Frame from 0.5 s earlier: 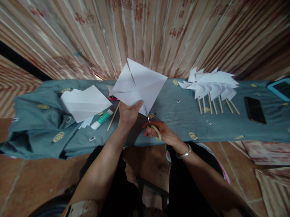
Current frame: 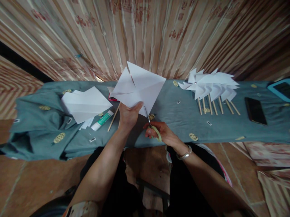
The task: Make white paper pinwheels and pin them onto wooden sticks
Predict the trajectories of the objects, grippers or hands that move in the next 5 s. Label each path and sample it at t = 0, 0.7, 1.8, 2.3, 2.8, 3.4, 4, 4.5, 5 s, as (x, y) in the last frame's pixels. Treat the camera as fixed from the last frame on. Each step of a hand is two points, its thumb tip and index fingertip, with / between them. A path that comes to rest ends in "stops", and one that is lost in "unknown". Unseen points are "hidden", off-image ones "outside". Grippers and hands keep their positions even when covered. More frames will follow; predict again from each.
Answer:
white paper square with diagonal slits: (137, 90) (135, 90) (137, 92) (141, 94) (141, 93) (144, 96) (142, 95) (145, 96) (147, 96)
green-handled scissors: (152, 127) (151, 126) (153, 126) (154, 125) (154, 124) (154, 124) (154, 124) (156, 123) (157, 123)
left hand: (143, 102)/(136, 97) (142, 101)/(135, 96) (141, 103)/(137, 100) (145, 106)/(141, 103) (144, 106)/(141, 102) (146, 108)/(143, 108) (147, 107)/(143, 106) (148, 109)/(145, 107) (150, 110)/(146, 108)
right hand: (144, 131)/(145, 132) (143, 133)/(145, 130) (145, 132)/(146, 132) (146, 131)/(147, 132) (146, 131)/(147, 130) (146, 130)/(148, 131) (146, 129)/(149, 131) (147, 128)/(152, 131) (148, 127)/(151, 130)

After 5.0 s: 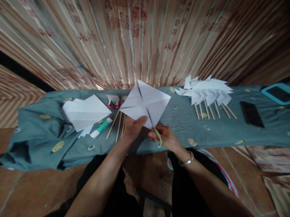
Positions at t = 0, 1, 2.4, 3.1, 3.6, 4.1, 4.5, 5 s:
white paper square with diagonal slits: (145, 104) (145, 104) (133, 108) (154, 117) (144, 108) (131, 101) stops
green-handled scissors: (155, 129) (155, 129) (169, 132) (178, 116) (167, 114) (150, 135) stops
left hand: (147, 117)/(144, 115) (148, 118)/(145, 115) (135, 117)/(131, 112) (141, 117)/(144, 116) (139, 104)/(141, 104) (124, 103)/(127, 101) stops
right hand: (146, 134)/(150, 136) (146, 135)/(150, 135) (164, 137)/(162, 135) (168, 120)/(168, 117) (156, 114)/(159, 114) (143, 135)/(140, 138) stops

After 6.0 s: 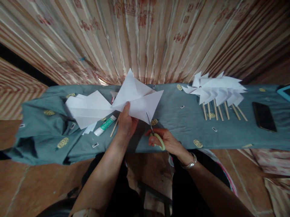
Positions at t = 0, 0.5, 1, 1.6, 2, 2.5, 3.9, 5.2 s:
white paper square with diagonal slits: (137, 99) (136, 99) (140, 100) (140, 101) (143, 103) (145, 103) (148, 104) (139, 104)
green-handled scissors: (154, 134) (154, 134) (155, 132) (155, 132) (157, 131) (158, 130) (160, 130) (172, 130)
left hand: (128, 102)/(129, 96) (127, 102)/(130, 97) (131, 104)/(132, 98) (132, 104)/(134, 100) (135, 105)/(135, 100) (137, 105)/(139, 103) (140, 106)/(141, 106) (131, 107)/(132, 102)
right hand: (147, 139)/(146, 139) (147, 140)/(146, 137) (148, 137)/(147, 137) (148, 139)/(148, 136) (148, 138)/(149, 135) (149, 137)/(150, 135) (149, 136)/(153, 138) (168, 134)/(172, 125)

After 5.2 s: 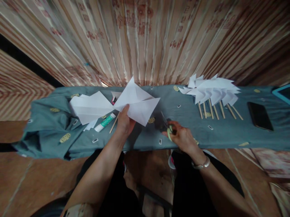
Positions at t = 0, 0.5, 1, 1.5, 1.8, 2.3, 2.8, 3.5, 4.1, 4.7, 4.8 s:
white paper square with diagonal slits: (137, 102) (150, 118) (151, 122) (152, 121) (152, 121) (151, 121) stops
green-handled scissors: (167, 127) (184, 117) (184, 115) (185, 117) (184, 118) (187, 121) stops
white glue stick cap: (98, 128) (98, 128) (98, 128) (98, 128) (98, 128) (98, 128) (98, 128) (98, 128) (98, 128) (110, 130) (112, 130)
left hand: (129, 105)/(130, 100) (148, 120)/(150, 116) (155, 136)/(156, 139) (139, 127)/(145, 123) (139, 127)/(146, 123) (141, 126)/(146, 123) (138, 127)/(141, 125) (134, 126)/(134, 127) (135, 128)/(137, 127) (109, 123)/(107, 116) (107, 125)/(106, 120)
right hand: (165, 131)/(168, 123) (185, 121)/(191, 116) (184, 119)/(190, 115) (186, 121)/(188, 120) (187, 121)/(190, 120) (155, 118)/(155, 115) (157, 118)/(155, 115) (162, 119)/(155, 114) (170, 116)/(162, 110) (153, 113)/(149, 109) (153, 113)/(149, 108)

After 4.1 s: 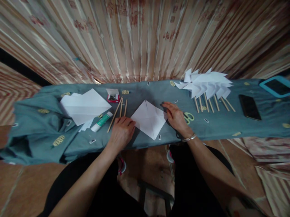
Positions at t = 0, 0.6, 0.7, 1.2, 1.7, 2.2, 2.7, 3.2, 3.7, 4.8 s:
green and white glue stick: (103, 121) (103, 120) (103, 121) (129, 119) (147, 112) (164, 107) (168, 107) (163, 108) (157, 111) (156, 115)
white glue stick cap: (95, 128) (108, 129) (111, 129) (124, 130) (139, 119) (133, 106) stops
left hand: (134, 126)/(135, 125) (106, 122)/(104, 115) (105, 124)/(103, 119) (130, 125)/(133, 118) (144, 123)/(144, 117) (130, 109)/(135, 103) (137, 112)/(144, 109) (153, 134)/(154, 126) stops
right hand: (168, 112)/(160, 106) (151, 110)/(147, 106) (151, 109)/(147, 105) (134, 118)/(131, 116) (151, 106)/(149, 108) (167, 97)/(163, 105) (169, 101)/(168, 107) (159, 106)/(160, 108) (155, 110)/(156, 109) (152, 118)/(151, 114)

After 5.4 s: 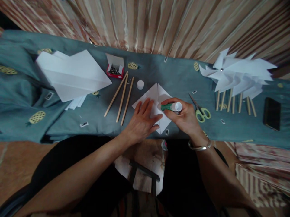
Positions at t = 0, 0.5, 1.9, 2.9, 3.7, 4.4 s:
green and white glue stick: (170, 107) (169, 106) (168, 100) (163, 102) (190, 94) (185, 92)
left hand: (158, 128)/(162, 116) (158, 128)/(162, 116) (158, 128)/(162, 116) (158, 128)/(162, 116) (157, 128)/(161, 116) (147, 102)/(152, 92)
right hand: (164, 111)/(162, 106) (163, 110)/(161, 107) (162, 102)/(163, 101) (159, 107)/(156, 105) (187, 93)/(183, 94) (191, 87)/(187, 90)

